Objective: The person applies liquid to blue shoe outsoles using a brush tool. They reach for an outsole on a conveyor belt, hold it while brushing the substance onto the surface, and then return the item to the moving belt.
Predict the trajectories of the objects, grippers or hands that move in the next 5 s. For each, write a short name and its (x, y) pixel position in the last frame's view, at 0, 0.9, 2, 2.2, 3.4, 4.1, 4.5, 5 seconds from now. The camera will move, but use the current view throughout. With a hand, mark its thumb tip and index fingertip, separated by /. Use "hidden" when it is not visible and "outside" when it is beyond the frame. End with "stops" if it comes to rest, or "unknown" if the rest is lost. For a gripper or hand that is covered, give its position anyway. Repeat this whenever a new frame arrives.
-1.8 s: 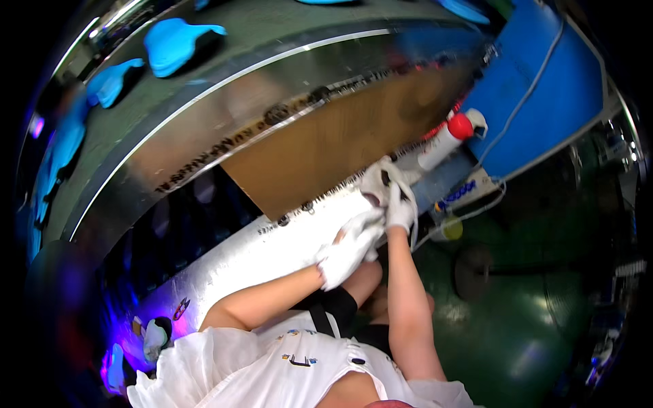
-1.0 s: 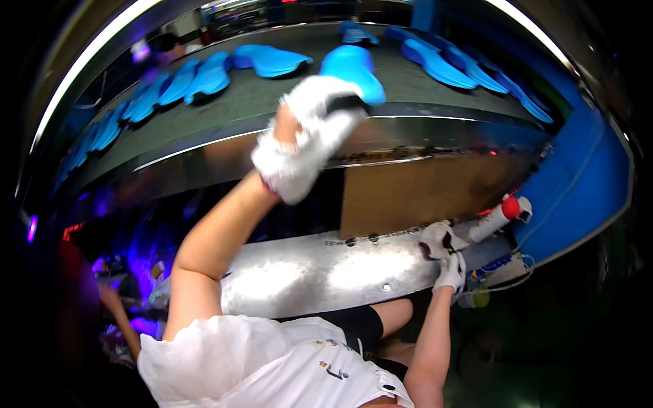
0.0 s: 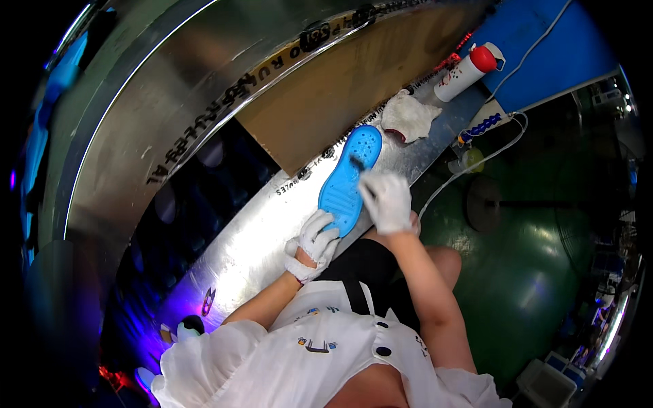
black brush with tube: (365, 173) (385, 171) (423, 179) (438, 183) (397, 167) (400, 172) (442, 162) (438, 177)
loose white glove rag: (408, 116) (408, 116) (408, 116) (408, 116) (407, 148) (406, 152) (419, 117) (425, 126)
blue shoe outsole: (349, 181) (340, 190) (337, 202) (344, 217) stops
left hand: (337, 241)/(336, 233) (323, 237)/(321, 224) (305, 196)/(307, 199) (344, 180)/(338, 170) (386, 149)/(393, 122) (394, 144)/(396, 134) (414, 130)/(401, 131) (323, 220)/(298, 178)
right hand: (359, 188)/(365, 182) (411, 170)/(401, 164) (434, 182)/(433, 174) (447, 185)/(450, 179) (390, 186)/(400, 174) (396, 179)/(406, 166) (458, 179)/(450, 166) (447, 190)/(449, 179)

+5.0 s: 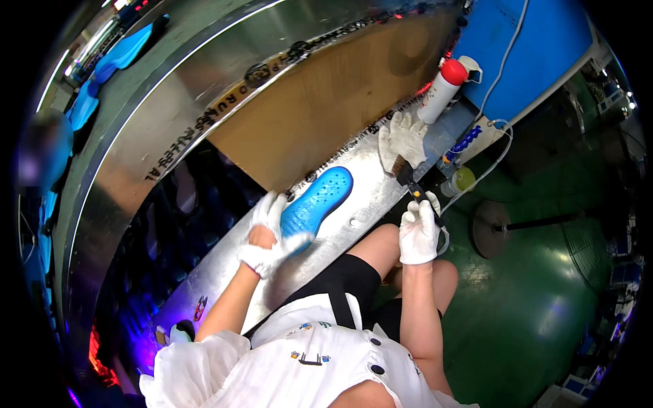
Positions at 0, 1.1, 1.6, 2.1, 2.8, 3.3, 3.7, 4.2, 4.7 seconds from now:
black brush with tube: (416, 191) (392, 205) (385, 191) (377, 221) (323, 270) (328, 264) (358, 248) (336, 267) (347, 275)
blue shoe outsole: (314, 207) (350, 178) (361, 190) (347, 195) (332, 180) (332, 179) (319, 186) (336, 210) (326, 229)
left hand: (307, 235)/(285, 196) (320, 181)/(363, 186) (323, 200)/(363, 194) (311, 217)/(354, 204) (290, 208)/(335, 193) (302, 212)/(343, 198) (279, 203)/(337, 190) (284, 166)/(347, 180) (318, 169)/(339, 179)
right hand: (425, 202)/(427, 192) (396, 205)/(399, 196) (370, 184)/(378, 176) (361, 220)/(370, 212) (317, 262)/(316, 255) (324, 254)/(323, 249) (330, 257)/(337, 246) (328, 276)/(320, 263) (337, 280)/(327, 268)

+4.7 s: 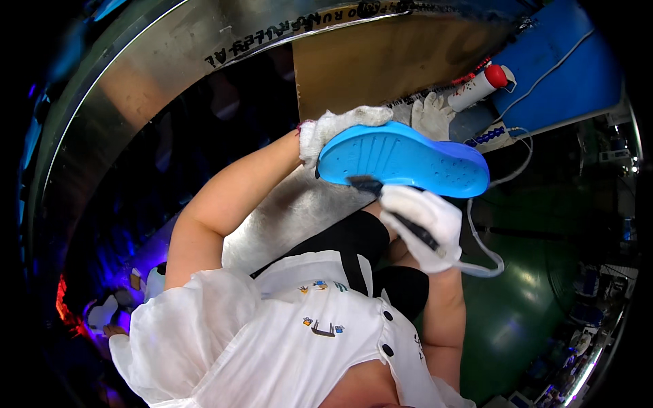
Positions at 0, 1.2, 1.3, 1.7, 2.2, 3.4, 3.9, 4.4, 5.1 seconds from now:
black brush with tube: (400, 216) (473, 217) (466, 216) (453, 199) (443, 187) (399, 196) (376, 228) (376, 219) (392, 216)
blue shoe outsole: outside outside outside outside (364, 166) (395, 144) (391, 132) (390, 132) (407, 172)
left hand: (385, 111)/(393, 129) outside outside outside (341, 218)/(338, 212) (371, 154)/(396, 161) (335, 134)/(403, 144) (339, 116)/(399, 135) (376, 138)/(393, 150)
right hand: (385, 221)/(384, 204) (463, 222)/(476, 208) (459, 221)/(470, 208) (452, 199)/(453, 188) (448, 182)/(449, 177) (395, 186)/(406, 178) (375, 212)/(385, 204) (372, 221)/(380, 208) (372, 224)/(373, 210)

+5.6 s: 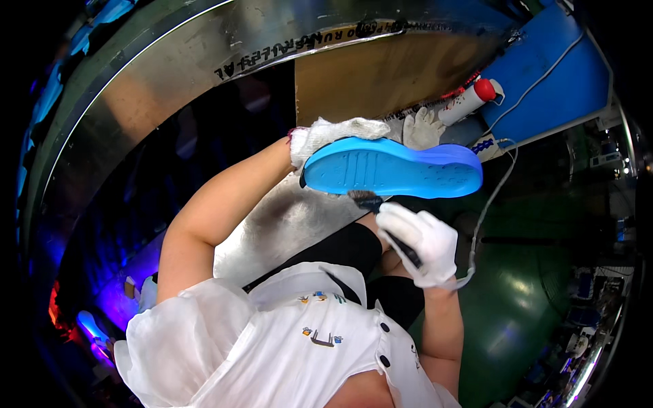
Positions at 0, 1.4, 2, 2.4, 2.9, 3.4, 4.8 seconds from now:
black brush with tube: (390, 230) (441, 212) (418, 195) (398, 185) (379, 205) (356, 230) (362, 237)
blue shoe outsole: hidden outside (341, 178) (356, 172) (377, 164) (370, 149) (385, 189)
left hand: (380, 122)/(388, 138) outside (308, 186)/(319, 181) (320, 173)/(362, 183) (315, 175)/(370, 177) (307, 179)/(362, 175) (353, 139)/(369, 160)
right hand: (387, 237)/(382, 221) (440, 212)/(442, 202) (425, 194)/(424, 188) (393, 182)/(395, 181) (375, 195)/(385, 186) (352, 219)/(358, 209) (351, 244)/(349, 230)

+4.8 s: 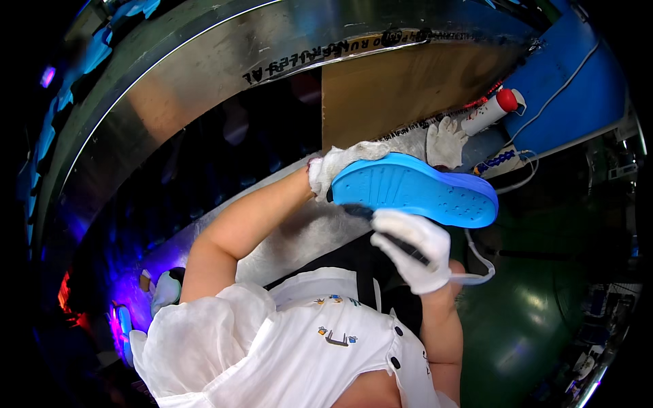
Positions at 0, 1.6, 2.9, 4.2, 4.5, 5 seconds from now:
black brush with tube: (390, 234) (461, 237) (441, 210) (393, 230) (391, 236) (374, 265)
blue shoe outsole: (412, 190) outside hidden hidden hidden hidden
blue shoe outsole: hidden hidden (367, 186) (396, 180) (391, 174) (403, 187)
left hand: (384, 141)/(397, 162) outside (315, 185)/(337, 186) (343, 182)/(392, 187) (350, 179)/(395, 186) (356, 155)/(398, 168)
right hand: (378, 239)/(378, 225) (456, 238)/(462, 226) (443, 210)/(444, 202) (392, 220)/(401, 211) (386, 232)/(394, 222) (374, 263)/(374, 251)

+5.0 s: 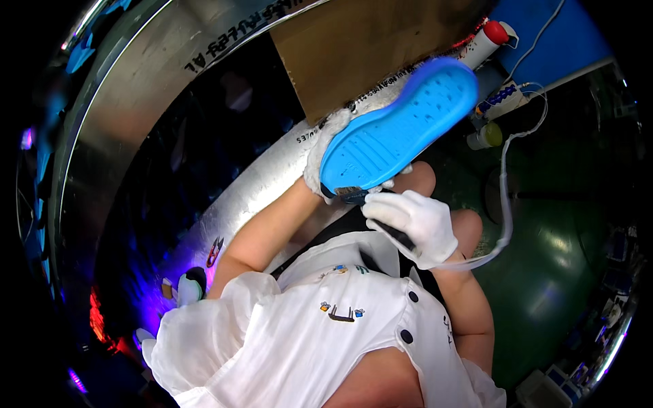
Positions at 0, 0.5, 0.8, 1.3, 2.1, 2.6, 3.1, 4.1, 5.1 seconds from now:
black brush with tube: (380, 219) (397, 215) (415, 205) (438, 187) (465, 181) (490, 175) (460, 182) (476, 188) (402, 186)
blue shoe outsole: (398, 130) (401, 146) (399, 140) (386, 120) hidden hidden hidden hidden hidden
blue shoe outsole: hidden hidden hidden hidden hidden (352, 85) (360, 147) (371, 133) (391, 143)
left hand: (345, 104)/(397, 113) (379, 98)/(405, 121) (380, 88)/(407, 114) (348, 76)/(385, 110) outside (370, 196)/(377, 187) (319, 149)/(354, 149) (336, 129)/(386, 136) (339, 164)/(383, 147)
right hand: (380, 218)/(378, 204) (395, 216)/(387, 202) (407, 211)/(401, 194) (424, 205)/(419, 185) (461, 188)/(467, 168) (488, 173)/(488, 156) (454, 181)/(454, 166) (449, 175)/(448, 166) (387, 178)/(399, 167)

